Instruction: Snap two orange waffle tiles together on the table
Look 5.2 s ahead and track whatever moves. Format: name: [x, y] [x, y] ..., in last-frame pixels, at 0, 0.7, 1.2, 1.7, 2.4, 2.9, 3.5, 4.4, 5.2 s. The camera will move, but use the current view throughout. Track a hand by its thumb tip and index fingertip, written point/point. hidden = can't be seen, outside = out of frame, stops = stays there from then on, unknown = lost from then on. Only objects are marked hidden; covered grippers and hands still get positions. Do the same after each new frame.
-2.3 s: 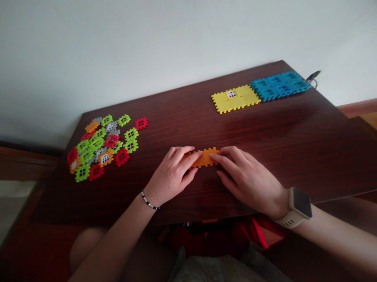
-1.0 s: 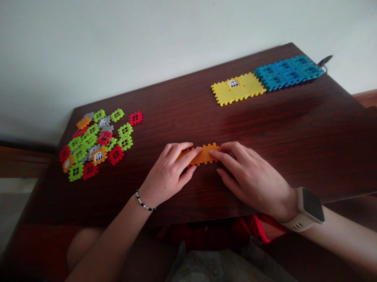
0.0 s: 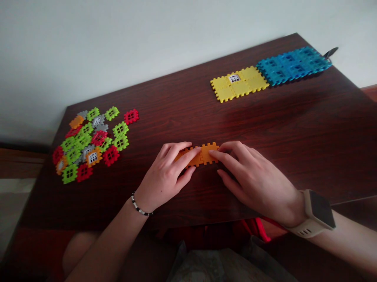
right hand: [222, 168]/[210, 155] [222, 170]/[211, 155] [222, 170]/[211, 155] [222, 169]/[211, 156] [222, 170]/[210, 156] [223, 170]/[210, 156] [222, 169]/[210, 156] [214, 162]/[211, 155] [210, 156]/[203, 147]

